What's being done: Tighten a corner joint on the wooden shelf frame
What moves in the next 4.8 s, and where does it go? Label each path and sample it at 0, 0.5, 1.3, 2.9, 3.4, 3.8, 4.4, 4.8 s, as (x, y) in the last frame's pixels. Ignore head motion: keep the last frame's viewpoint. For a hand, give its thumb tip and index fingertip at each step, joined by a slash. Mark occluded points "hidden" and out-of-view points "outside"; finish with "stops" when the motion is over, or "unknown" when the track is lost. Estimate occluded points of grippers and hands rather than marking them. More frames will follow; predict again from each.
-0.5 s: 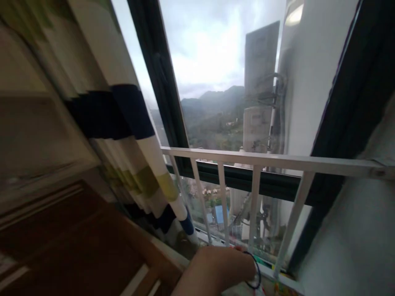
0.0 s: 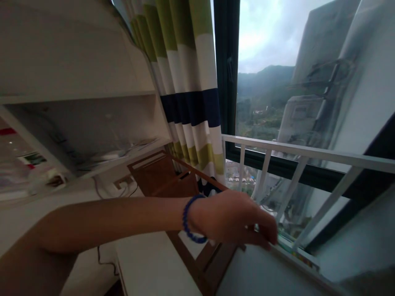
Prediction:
small metal screw: hidden (188, 265) (194, 268) hidden hidden hidden hidden (206, 272)
left hand: (273, 244)/(266, 235) (186, 261)/(184, 262) (190, 262)/(189, 263) (194, 266)/(200, 274) (195, 269)/(198, 277) (196, 266)/(198, 275) (195, 268)/(200, 279) (189, 274)/(199, 278)

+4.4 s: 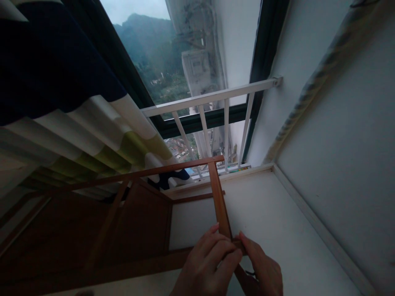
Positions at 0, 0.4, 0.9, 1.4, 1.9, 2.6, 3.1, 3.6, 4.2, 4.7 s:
black hex key: (250, 274) (250, 276) hidden hidden hidden hidden hidden hidden outside (226, 278)
small metal screw: hidden (236, 244) (237, 251) (239, 260) (227, 263) (224, 266) (224, 265) (221, 272) (225, 264) (225, 266)
left hand: (235, 258)/(243, 256) (228, 267)/(239, 256) (222, 278)/(237, 260) (225, 263)/(218, 236) (234, 259)/(218, 251) (235, 260)/(218, 252) (236, 260)/(219, 251) (235, 258)/(219, 252) outside (214, 289)/outside
right hand: (237, 256)/(243, 236) (240, 256)/(242, 237) (259, 274)/(256, 250) (261, 269)/(245, 260) (255, 273)/(228, 251) (249, 269)/(223, 253) (245, 271)/(224, 255) (246, 285)/(224, 270) (226, 271)/(237, 270) (225, 266)/(237, 268)

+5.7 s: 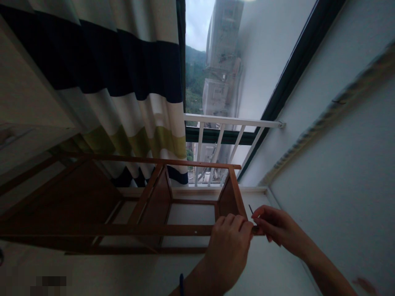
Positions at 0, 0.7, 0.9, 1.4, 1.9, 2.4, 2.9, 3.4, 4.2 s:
black hex key: (252, 213) (258, 222) (260, 227) (261, 236) (236, 237) (253, 214) (269, 234) (268, 237) (267, 242)
left hand: (249, 235)/(253, 230) (256, 230)/(255, 228) (252, 230)/(253, 231) (231, 237)/(229, 222) (214, 235)/(211, 221) stops
right hand: (254, 218)/(255, 223) (262, 224)/(257, 219) (268, 229)/(261, 227) (264, 248)/(262, 252) (247, 237)/(242, 238) (245, 212)/(247, 208) (275, 241)/(273, 240) (234, 235)/(243, 245) (268, 253)/(271, 255)

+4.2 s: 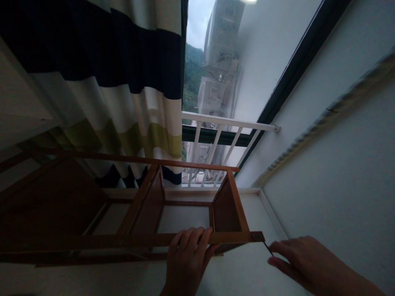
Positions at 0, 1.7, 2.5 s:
black hex key: (268, 248) (267, 252) (250, 247)
right hand: (270, 260)/(271, 262) (272, 263)/(277, 271) (250, 270)/(250, 266)

